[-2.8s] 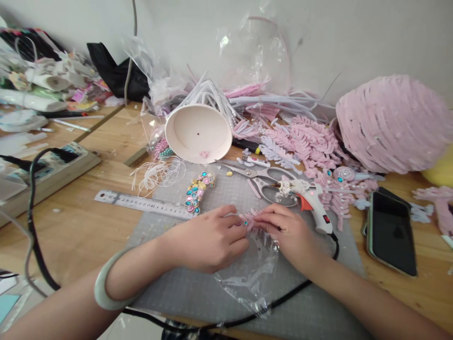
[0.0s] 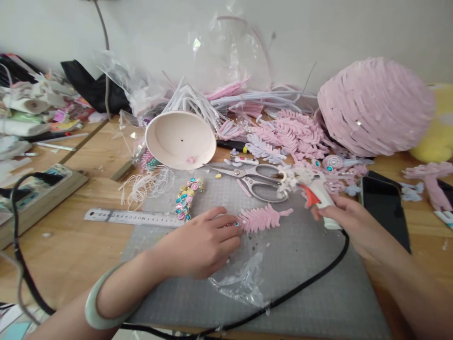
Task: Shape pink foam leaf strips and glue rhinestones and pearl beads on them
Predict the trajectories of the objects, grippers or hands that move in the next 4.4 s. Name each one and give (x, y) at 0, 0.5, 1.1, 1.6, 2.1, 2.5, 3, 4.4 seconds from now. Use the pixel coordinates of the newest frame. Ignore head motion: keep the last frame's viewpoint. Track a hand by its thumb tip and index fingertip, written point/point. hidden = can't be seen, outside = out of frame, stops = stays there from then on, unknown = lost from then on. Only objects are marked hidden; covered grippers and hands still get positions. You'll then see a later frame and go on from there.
white hot glue gun: (311, 186) (301, 205) (299, 207) (309, 193) (301, 189) stops
small pearl bead: hidden hidden hidden hidden hidden (244, 238) (243, 250) hidden
right hand: (314, 204)/(318, 217) (303, 225)/(314, 219) (311, 225)/(310, 220) (307, 216)/(321, 215) (318, 192)/(316, 188) (255, 244)/(249, 242) (243, 254)/(241, 252) (261, 220)/(260, 229)

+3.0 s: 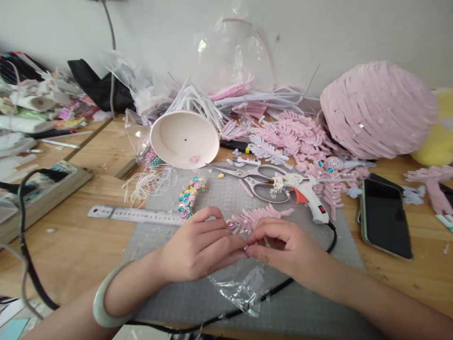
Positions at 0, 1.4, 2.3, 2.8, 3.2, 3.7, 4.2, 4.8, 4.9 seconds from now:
white hot glue gun: (305, 190) (305, 190) (305, 190) (305, 190) (303, 189) (321, 191) (306, 210) stops
left hand: (244, 251)/(244, 246) (249, 273)/(253, 231) (249, 271)/(252, 232) (249, 271)/(255, 231) (256, 275)/(264, 229) (251, 276)/(260, 232) stops
right hand: (246, 253)/(243, 250) (263, 220)/(261, 228) (257, 222)/(256, 225) (285, 208)/(280, 210) (305, 203)/(310, 207) (311, 218)/(326, 200) (314, 226)/(318, 220) (320, 226)/(317, 218) (321, 227)/(318, 217)

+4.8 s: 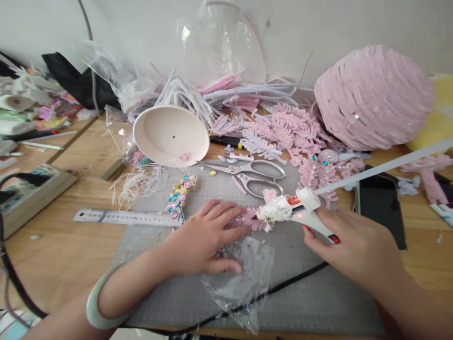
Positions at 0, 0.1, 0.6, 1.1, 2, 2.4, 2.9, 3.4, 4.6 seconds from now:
white hot glue gun: (299, 206) (298, 205) (301, 177) (294, 181) stops
small pearl bead: hidden hidden hidden hidden (234, 219) (236, 224) (237, 229) (248, 223) hidden
right hand: (313, 222)/(310, 214) (314, 222)/(312, 213) (294, 192)/(305, 198) (318, 187)/(311, 175) (237, 219)/(233, 210) (233, 232)/(232, 213) (239, 230)/(237, 231) (248, 227)/(246, 224) (255, 220)/(251, 221)

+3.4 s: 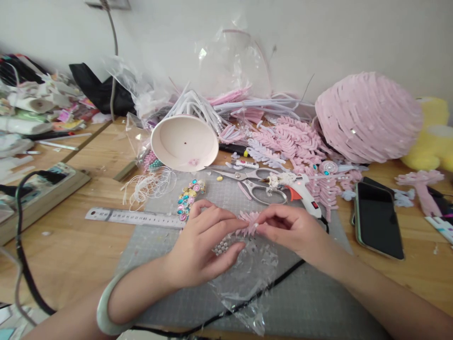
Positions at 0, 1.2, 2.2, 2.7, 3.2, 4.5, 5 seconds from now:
white hot glue gun: (299, 188) (299, 188) (299, 188) (299, 188) (314, 186) (310, 214) (312, 209)
left hand: (241, 242)/(251, 228) (257, 288)/(260, 232) (256, 286)/(261, 232) (256, 285)/(260, 234) (261, 279)/(264, 232) (261, 279)/(266, 228) (261, 279)/(266, 229)
right hand: (256, 229)/(253, 227) (259, 225)/(255, 225) (258, 223)/(253, 225) (301, 195)/(306, 194) (311, 195)/(313, 205) (320, 230)/(324, 238) (316, 229)/(325, 230)

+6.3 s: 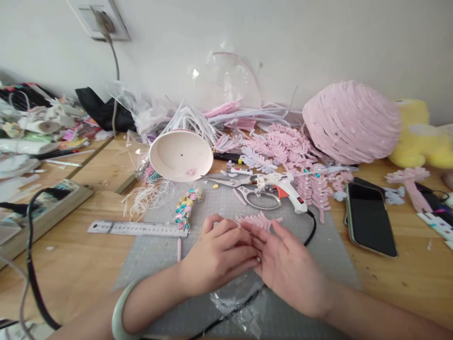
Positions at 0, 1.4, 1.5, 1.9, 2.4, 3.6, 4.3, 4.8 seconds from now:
pink foam leaf strip: (256, 222) (256, 222) (256, 222) (256, 222) (256, 222) (257, 226) (281, 194) outside
small pearl bead: hidden (253, 260) (253, 258) (256, 244) hidden hidden hidden hidden
left hand: (259, 258)/(258, 255) (253, 260)/(253, 259) (254, 260)/(252, 258) (245, 244)/(261, 244) (259, 273)/(261, 235) (245, 244)/(253, 228) (200, 231)/(220, 222) (205, 230)/(223, 224)
right hand: (269, 216)/(243, 228) (258, 260)/(252, 260) (258, 259)/(253, 260) (262, 245)/(256, 246) (267, 225)/(264, 225) (280, 222)/(270, 219) (322, 197)/(310, 199) (420, 122)/(403, 121)

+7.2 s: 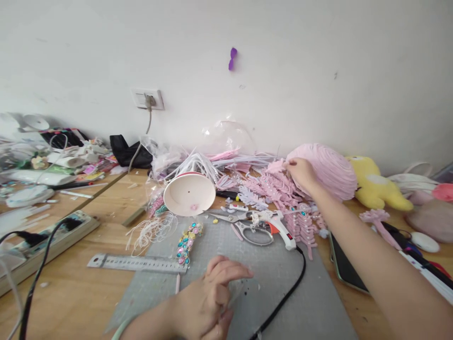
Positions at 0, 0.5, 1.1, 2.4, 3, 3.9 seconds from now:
clear plastic bag of pearl beads: (236, 297) (226, 282) (214, 265) (210, 268) (209, 267) hidden
pink foam leaf strip: (277, 168) (257, 257) (243, 300) (244, 310) stops
right hand: (283, 164)/(284, 166) (261, 224)/(267, 225) (240, 262)/(238, 262) (203, 227)/(197, 232) (203, 223)/(197, 228) (243, 260)/(235, 261)

